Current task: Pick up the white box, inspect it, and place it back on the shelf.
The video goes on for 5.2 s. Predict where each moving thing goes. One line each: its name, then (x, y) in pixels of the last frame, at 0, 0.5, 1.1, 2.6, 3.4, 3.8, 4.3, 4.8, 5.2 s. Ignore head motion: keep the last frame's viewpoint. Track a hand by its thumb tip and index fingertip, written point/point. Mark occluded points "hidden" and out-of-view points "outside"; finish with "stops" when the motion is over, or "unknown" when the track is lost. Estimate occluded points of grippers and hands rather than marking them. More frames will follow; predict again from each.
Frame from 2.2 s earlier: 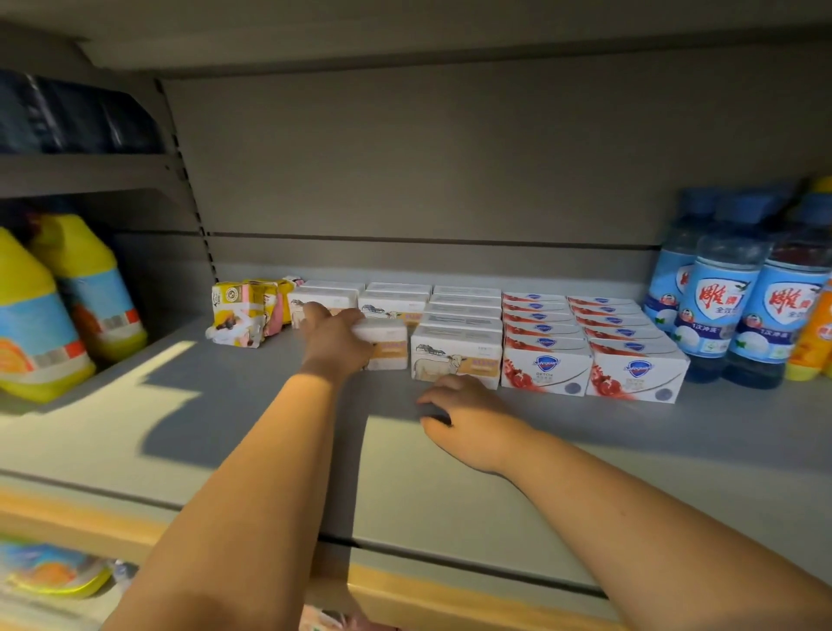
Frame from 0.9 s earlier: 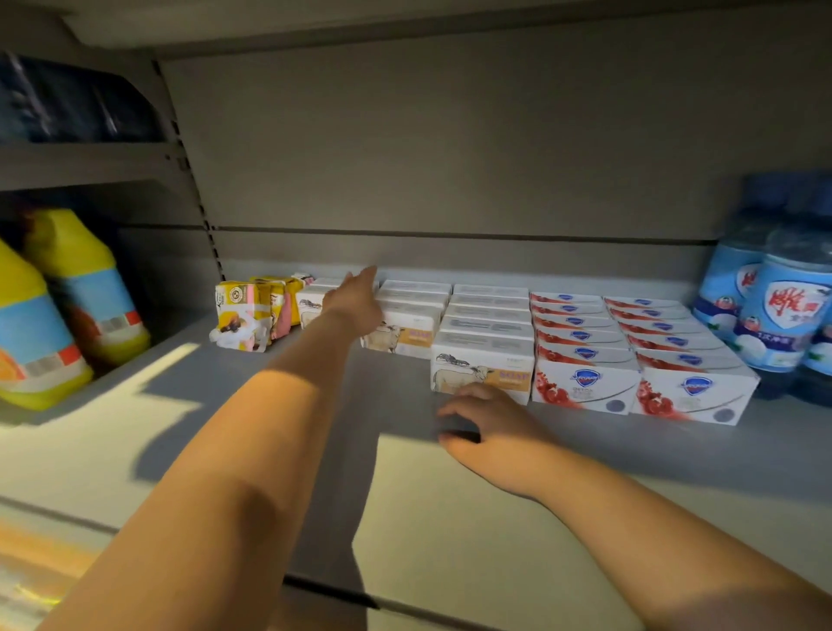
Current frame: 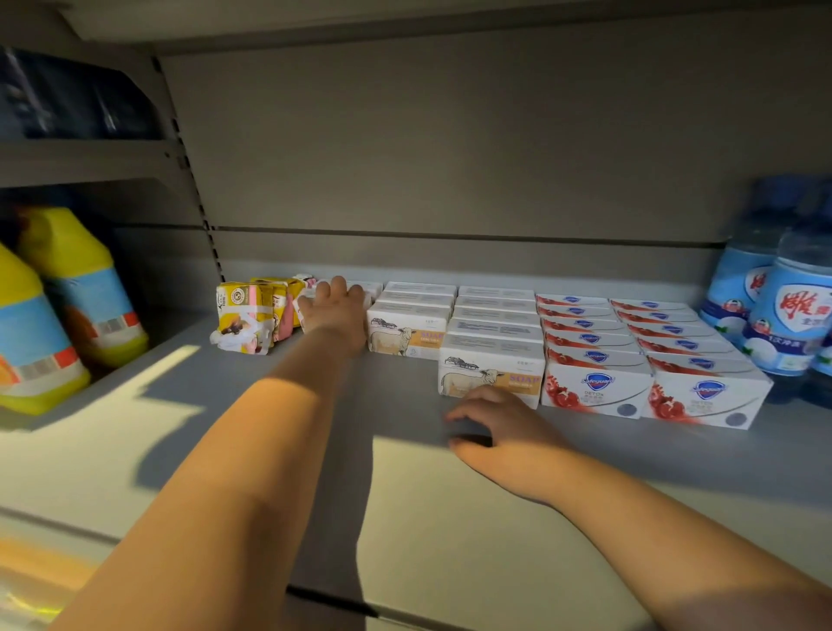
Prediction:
white soap box with sheep picture: (333, 310) (338, 258) (558, 310) (583, 339) (622, 346) (617, 308) (612, 338) (600, 323) (577, 380)
left hand: (354, 332)/(354, 290) (361, 250)/(326, 262) (463, 271)/(497, 288) (479, 316)/(525, 342) (618, 394)/(586, 281) (571, 304)/(537, 275) (552, 324)/(519, 294) (522, 299)/(540, 311) (534, 313)/(537, 324)
right hand: (446, 437)/(436, 411) (452, 432)/(439, 406) (513, 355)/(533, 316) (507, 376)/(557, 252) (519, 366)/(559, 304) (525, 354)/(583, 290) (612, 281)/(591, 300) (542, 308)/(550, 299) (537, 319)/(527, 322)

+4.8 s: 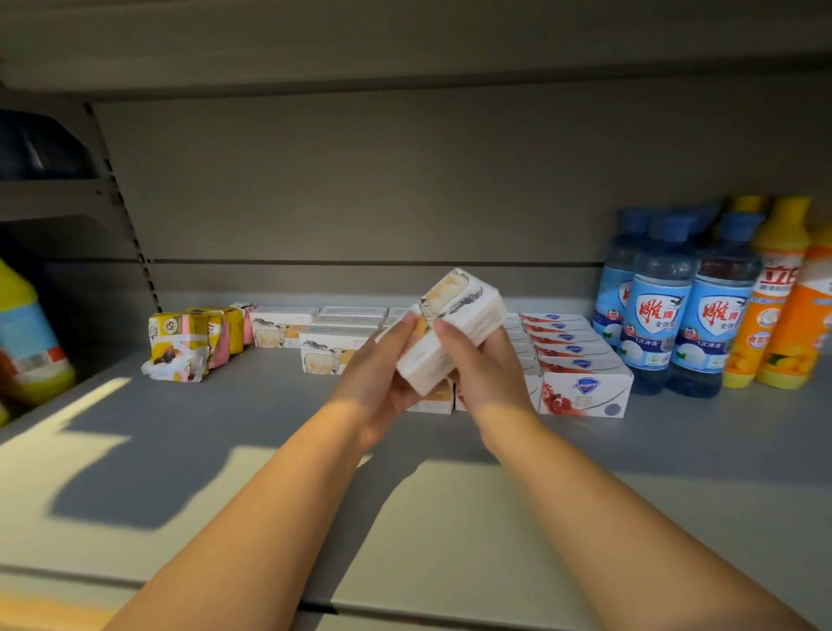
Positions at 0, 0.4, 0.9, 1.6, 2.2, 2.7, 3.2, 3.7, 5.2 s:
white soap box with sheep picture: (449, 330) (425, 378) (391, 356) (295, 408) (317, 364) stops
white soap box with sheep picture: (282, 327) (282, 327) (282, 327) (282, 327) (282, 327) (282, 327) (282, 327) (269, 332) (411, 384)
left hand: (418, 316)/(440, 326) (423, 327)/(433, 336) (381, 339)/(367, 328) (297, 396)/(303, 369) (328, 371)/(297, 337) (298, 349)/(283, 325) (300, 340)/(295, 303) (285, 337)/(283, 318) (380, 337)/(376, 320)
right hand: (431, 323)/(440, 314) (426, 332)/(416, 335) (413, 358)/(435, 336) (375, 450)/(365, 421) (374, 450)/(367, 423) (370, 450)/(361, 424) (379, 437)/(367, 418) (382, 436)/(369, 420) (440, 335)/(413, 387)

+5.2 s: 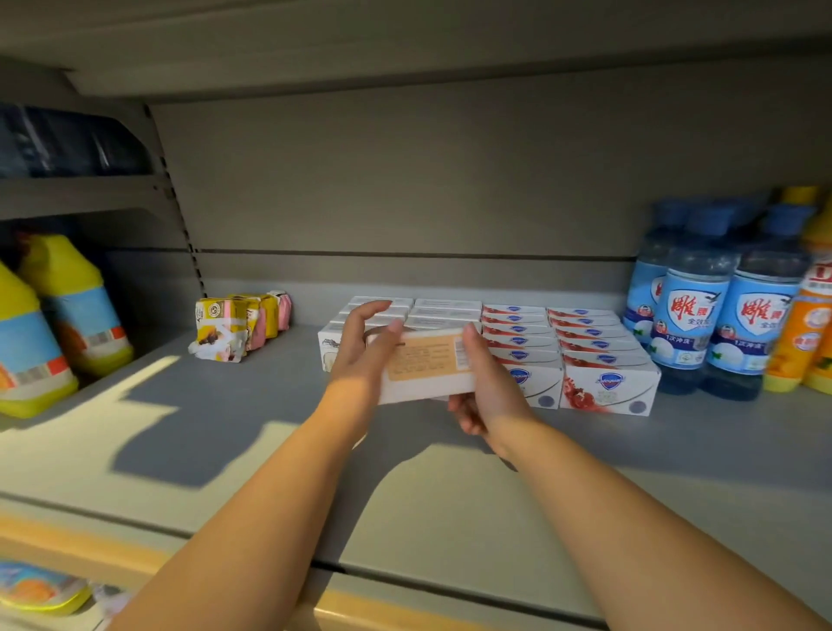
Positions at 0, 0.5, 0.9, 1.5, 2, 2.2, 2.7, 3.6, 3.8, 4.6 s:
white soap box with sheep picture: (424, 366) (421, 360) (423, 344) (418, 347) (444, 352) (419, 339) (413, 352) (422, 336) (429, 347) (333, 377)
left hand: (401, 324)/(398, 308) (378, 317)/(418, 343) (419, 336)/(401, 286) (384, 311)/(399, 323) (434, 348)/(440, 350) (407, 331)/(435, 347) (383, 302)/(423, 331) (417, 349)/(402, 305) (407, 347)/(397, 320) (322, 384)/(312, 364)
right hand: (460, 325)/(432, 373) (423, 358)/(441, 329) (475, 316)/(433, 384) (414, 369)/(443, 321) (478, 310)/(478, 345) (404, 353)/(433, 309) (426, 390)/(418, 308) (424, 363)/(447, 316) (444, 362)/(448, 323) (392, 430)/(387, 404)

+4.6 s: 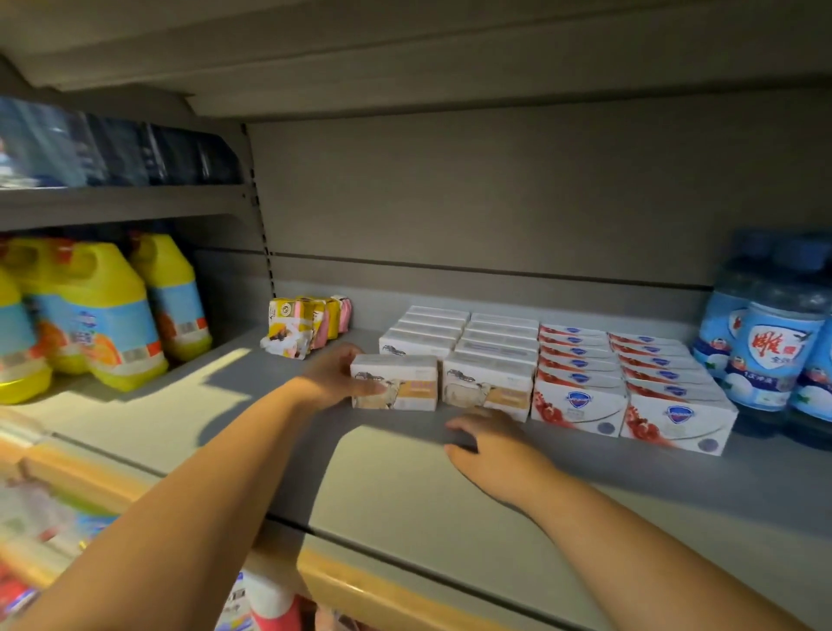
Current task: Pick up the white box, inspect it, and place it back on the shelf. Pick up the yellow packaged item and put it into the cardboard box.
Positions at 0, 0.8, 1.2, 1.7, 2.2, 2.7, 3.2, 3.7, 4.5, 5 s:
white soap box with sheep picture: (395, 383) (408, 369) stops
yellow and pink soap packet: (287, 328) (287, 328) (286, 316) (289, 325) (351, 351) (497, 397) (621, 441) (697, 466) (739, 483) (739, 483)
left hand: (381, 388)/(372, 368) (419, 371)/(386, 333) (300, 323)/(272, 319) (310, 333)/(280, 333) (369, 375)/(350, 358) (468, 399)/(447, 384) (534, 435)/(538, 428) (508, 465)/(496, 457) (309, 349)/(315, 343) (331, 331)/(285, 322)
right hand: (447, 439)/(442, 413) (434, 433)/(425, 418) (403, 422)/(391, 406) (404, 423)/(393, 407) (415, 389)/(413, 383) (508, 385)/(500, 378) (621, 456)/(654, 426) (670, 494)/(713, 458) (376, 419)/(365, 402) (373, 419)/(361, 400)

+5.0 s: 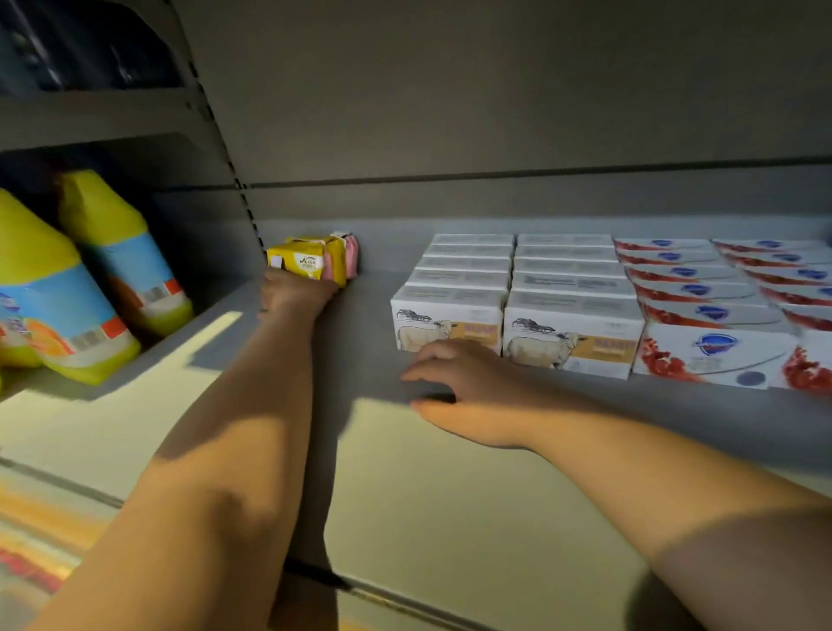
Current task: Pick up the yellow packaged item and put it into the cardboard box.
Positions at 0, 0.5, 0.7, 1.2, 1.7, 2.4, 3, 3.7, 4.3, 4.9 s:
yellow and pink soap packet: (298, 264) (283, 274) (323, 294) (526, 420) (774, 434) outside stops
yellow and pink soap packet: (333, 260) (333, 260) (333, 260) (333, 260) (333, 260) (333, 260) (315, 263) (321, 268) (350, 338) (646, 416)
left hand: (337, 279)/(279, 274) (287, 250)/(314, 258) (280, 270)/(345, 266) (471, 347)/(483, 394) (509, 418)/(500, 420) (395, 375)/(405, 369) (315, 278)/(295, 270) (328, 269)/(285, 257) (346, 332)/(329, 324) (491, 375)/(500, 393)
right hand: (413, 394)/(393, 369) (415, 392)/(401, 371) (425, 369)/(413, 352) (521, 383)/(515, 376) (816, 392)/outside (448, 422)/(447, 422) (393, 387)/(380, 374) (398, 382)/(384, 375) (388, 393)/(398, 372) (717, 443)/(735, 394)

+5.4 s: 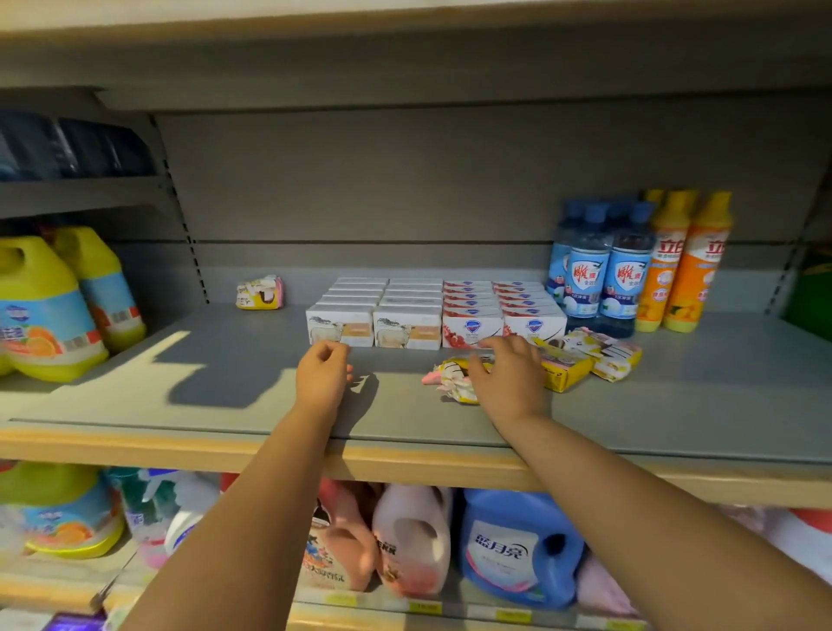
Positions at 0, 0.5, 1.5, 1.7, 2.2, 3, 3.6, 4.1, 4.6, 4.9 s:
yellow and pink soap packet: (462, 380) (490, 387) (490, 387) (490, 387) (490, 387) (490, 387) (468, 378) (460, 402) (570, 423) (786, 513)
yellow and pink soap packet: (260, 293) (260, 293) (268, 294) (270, 294) (271, 307) (366, 375) (418, 361) (416, 365) (507, 369) (704, 408)
left hand: (343, 347)/(350, 356) (272, 349)/(269, 338) (273, 297)/(244, 285) (279, 298)/(260, 299) (282, 307)/(265, 314) (365, 375)/(343, 329) (430, 350)/(422, 345) (430, 353)/(425, 356) (521, 355)/(521, 379) (717, 399)/(715, 407)
right hand: (476, 354)/(482, 341) (311, 369)/(314, 376) (304, 362)/(291, 359) (303, 360)/(290, 359) (310, 352)/(304, 356) (419, 379)/(407, 359) (474, 364)/(492, 350) (453, 376)/(478, 354) (574, 368)/(585, 370) (815, 463)/(810, 461)

